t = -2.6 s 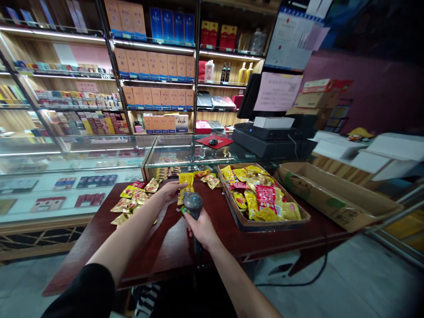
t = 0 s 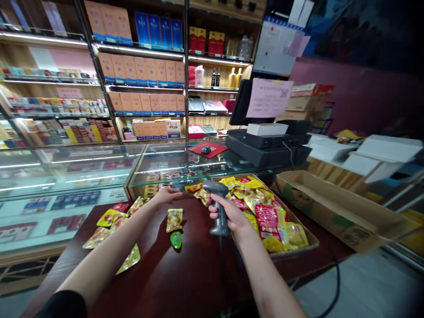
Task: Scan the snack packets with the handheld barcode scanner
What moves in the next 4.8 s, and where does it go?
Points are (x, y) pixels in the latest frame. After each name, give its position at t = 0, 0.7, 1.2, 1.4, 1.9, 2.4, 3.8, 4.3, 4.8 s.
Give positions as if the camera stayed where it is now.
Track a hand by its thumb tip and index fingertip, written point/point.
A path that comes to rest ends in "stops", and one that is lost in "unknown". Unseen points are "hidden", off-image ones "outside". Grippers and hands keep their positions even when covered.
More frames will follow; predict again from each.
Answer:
handheld barcode scanner: (218, 205) (188, 233) (192, 236) (192, 238) (183, 235) (180, 233) (184, 233) (195, 232) (259, 216)
gold snack packet: (174, 220) (176, 218) (177, 212) (178, 206) (177, 200) (178, 199) (179, 201) (179, 205) (192, 202)
left hand: (184, 195)/(182, 194) (177, 220)/(168, 207) (177, 215)/(175, 208) (178, 210)/(176, 203) (176, 207)/(174, 199) (176, 208)/(174, 199) (178, 210)/(179, 200) (178, 209)/(177, 201) (194, 205)/(194, 199)
right hand: (212, 196)/(211, 197) (179, 223)/(181, 229) (183, 227)/(186, 229) (183, 230)/(185, 232) (173, 233)/(177, 232) (170, 232)/(175, 231) (173, 230)/(177, 228) (185, 226)/(189, 226) (253, 208)/(250, 208)

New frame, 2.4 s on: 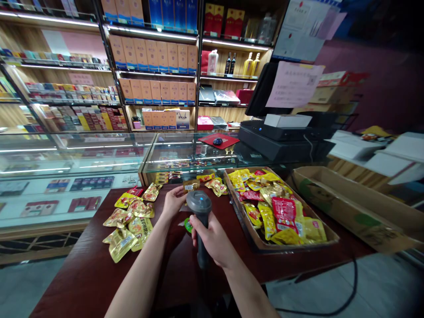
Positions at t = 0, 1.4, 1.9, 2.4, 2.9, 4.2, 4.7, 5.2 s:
handheld barcode scanner: (200, 218) (204, 218) (215, 218) (285, 206) (329, 201) (255, 194) (202, 213) (211, 222)
gold snack packet: (191, 187) (192, 189) (194, 194) (214, 191) (268, 178) hidden hidden hidden
gold snack packet: (151, 192) (151, 192) (151, 192) (151, 192) (151, 192) (151, 192) (154, 189) (179, 196)
left hand: (192, 195)/(189, 187) (194, 197)/(194, 188) (194, 197)/(192, 189) (211, 193)/(209, 188) (261, 182)/(257, 177) (207, 183)/(204, 176) (161, 198)/(158, 190) (172, 198)/(176, 192)
right hand: (191, 216)/(194, 215) (194, 214)/(196, 213) (206, 212)/(208, 212) (279, 199)/(274, 199) (322, 189)/(317, 191) (249, 186)/(246, 188) (196, 205)/(194, 208) (204, 213)/(202, 216)

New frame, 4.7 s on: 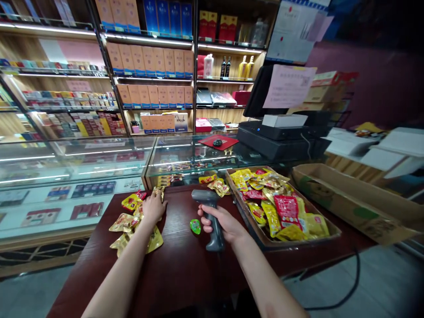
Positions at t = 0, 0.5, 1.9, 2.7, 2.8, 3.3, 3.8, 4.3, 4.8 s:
handheld barcode scanner: (209, 214) (218, 222) (218, 225) (220, 226) (220, 226) (220, 226) (222, 226) (258, 215) (308, 198)
gold snack packet: (158, 193) (183, 198) (203, 194) (204, 197) (205, 197) (205, 198) (205, 198) (216, 188) (263, 173)
left hand: (166, 201)/(162, 193) (177, 200)/(180, 194) (198, 188)/(201, 192) (199, 190)/(200, 194) (199, 190)/(200, 194) (199, 190)/(200, 194) (199, 191)/(200, 194) (204, 180)/(208, 182) (245, 167)/(246, 169)
right hand: (203, 206)/(201, 209) (211, 214)/(209, 216) (210, 219)/(211, 220) (213, 219)/(212, 219) (212, 219)/(212, 219) (212, 219)/(212, 219) (213, 219)/(213, 219) (253, 204)/(248, 210) (306, 185)/(296, 192)

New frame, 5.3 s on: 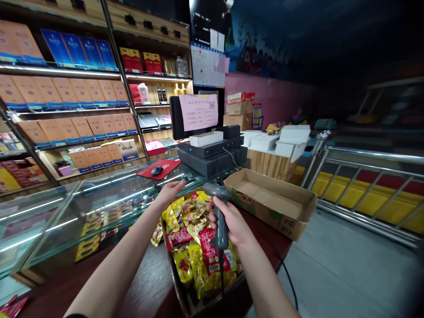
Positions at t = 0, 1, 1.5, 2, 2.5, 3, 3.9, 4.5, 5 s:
handheld barcode scanner: (219, 209) (179, 247) (159, 267) outside outside outside outside outside outside
yellow snack packet: hidden hidden (153, 241) (128, 280) (133, 275) (97, 286) (97, 288) (99, 284) (100, 284)
yellow snack packet: hidden hidden (124, 254) (91, 298) (79, 303) stops
gold and red snack packet: (157, 235) (157, 235) (146, 266) outside outside stops
left hand: (185, 182)/(187, 184) (158, 225)/(154, 224) (150, 249)/(150, 237) (120, 295)/(122, 276) (132, 282)/(138, 271) (98, 281)/(111, 270) (104, 291)/(111, 274) (103, 289)/(114, 267) (107, 288)/(115, 272)
right hand: (214, 198)/(211, 204) (173, 233)/(172, 244) (152, 250)/(154, 258) (115, 302)/(122, 306) (119, 314)/(129, 311) outside outside outside outside

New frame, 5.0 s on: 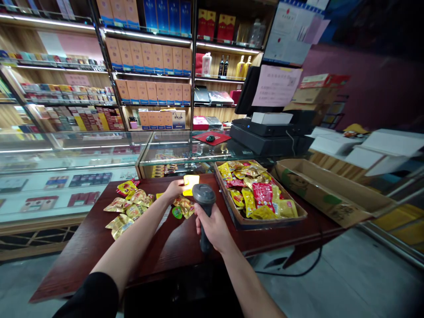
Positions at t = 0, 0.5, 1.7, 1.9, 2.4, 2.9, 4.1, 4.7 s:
handheld barcode scanner: (204, 208) (206, 208) (311, 188) (308, 189) (284, 183) (233, 186) (205, 199) (199, 199)
yellow snack packet: (190, 184) (191, 184) (251, 176) (250, 183) (248, 197) stops
yellow snack packet: (160, 196) (160, 196) (160, 196) (160, 196) (160, 196) (168, 197) (182, 175) (190, 175)
left hand: (193, 188)/(193, 184) (195, 186)/(194, 183) (258, 172)/(257, 170) (258, 179)/(255, 178) (228, 178)/(226, 176) (167, 186)/(167, 185) (181, 171)/(178, 173) (189, 170)/(187, 172)
right hand: (196, 204)/(197, 205) (200, 204)/(200, 204) (314, 176)/(302, 181) (309, 178)/(299, 181) (282, 174)/(275, 175) (232, 175)/(226, 179) (200, 191)/(200, 199) (192, 194)/(194, 200)

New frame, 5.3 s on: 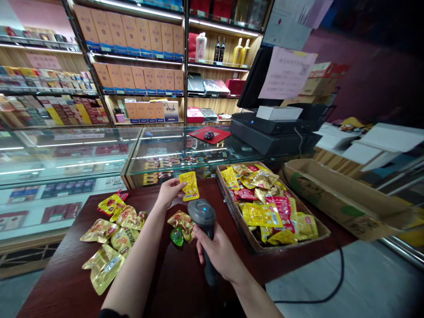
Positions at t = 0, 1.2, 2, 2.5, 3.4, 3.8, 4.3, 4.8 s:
handheld barcode scanner: (205, 231) (219, 225) (335, 195) (321, 186) (218, 230) (209, 236) (212, 235) (220, 233)
yellow snack packet: (189, 185) (193, 187) (291, 170) (291, 173) hidden hidden hidden hidden
gold and red snack packet: (183, 223) (183, 223) (183, 223) (183, 223) (183, 223) (183, 223) (191, 229) (185, 205)
left hand: (188, 183)/(185, 183) (192, 185)/(189, 184) (282, 165)/(270, 165) (275, 160)/(264, 156) (186, 206)/(185, 198) (185, 223)/(189, 215) (191, 244)/(195, 223) (187, 204)/(188, 206)
right hand: (196, 227)/(196, 228) (211, 218)/(211, 222) (329, 176)/(319, 184) (317, 167)/(308, 176) (211, 215)/(208, 221) (203, 222)/(201, 227) (205, 221)/(202, 226) (213, 219)/(211, 225)

